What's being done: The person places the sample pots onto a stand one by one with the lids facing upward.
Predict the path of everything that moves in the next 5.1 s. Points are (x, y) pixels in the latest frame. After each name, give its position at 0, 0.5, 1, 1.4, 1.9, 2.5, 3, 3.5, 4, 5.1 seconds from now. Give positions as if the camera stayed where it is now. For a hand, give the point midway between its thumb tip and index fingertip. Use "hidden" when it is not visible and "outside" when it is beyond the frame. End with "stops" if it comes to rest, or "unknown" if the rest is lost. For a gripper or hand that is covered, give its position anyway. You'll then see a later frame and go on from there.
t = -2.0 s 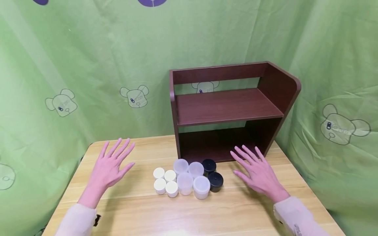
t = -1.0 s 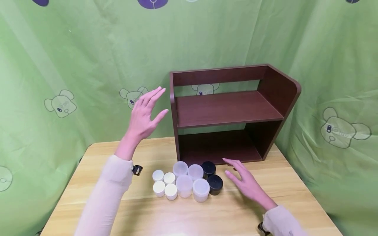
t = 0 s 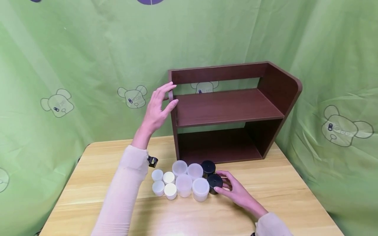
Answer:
black sample pot: (215, 184) (215, 183) (215, 183) (215, 183) (215, 183) (215, 181) (217, 171) (218, 152) (218, 130) (191, 86)
right hand: (224, 179) (223, 179) (224, 179) (223, 179) (223, 179) (225, 177) (227, 168) (229, 149) (228, 129) (202, 82)

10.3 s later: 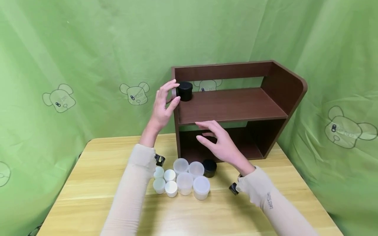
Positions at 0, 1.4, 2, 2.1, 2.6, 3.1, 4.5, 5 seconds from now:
right hand: (206, 130) (217, 160) (217, 162) (217, 162) (217, 163) (217, 162) (218, 161) (220, 157)

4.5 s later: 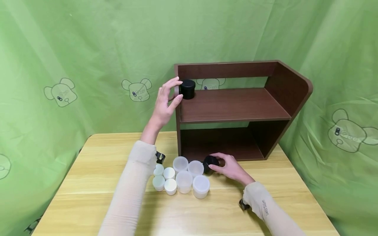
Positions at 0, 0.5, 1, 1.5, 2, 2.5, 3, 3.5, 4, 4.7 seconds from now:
black sample pot: (210, 165) (212, 161) (212, 155) (213, 152) (214, 146) (212, 136) (208, 124) (202, 107) (196, 97) (193, 92)
right hand: (218, 161) (221, 157) (221, 151) (222, 147) (222, 141) (221, 130) (216, 118) (210, 101) (204, 91) (201, 86)

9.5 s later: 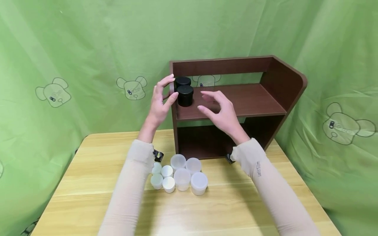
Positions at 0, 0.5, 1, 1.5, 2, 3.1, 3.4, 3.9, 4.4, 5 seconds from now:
translucent sample pot: (193, 167) (193, 167) (193, 167) (193, 167) (193, 166) (194, 164) (194, 162) (195, 159) (195, 153) (193, 147)
right hand: (209, 101) (204, 130) (201, 148) (200, 159) (199, 161) (201, 159) (202, 157) (203, 152) (203, 147) (202, 140)

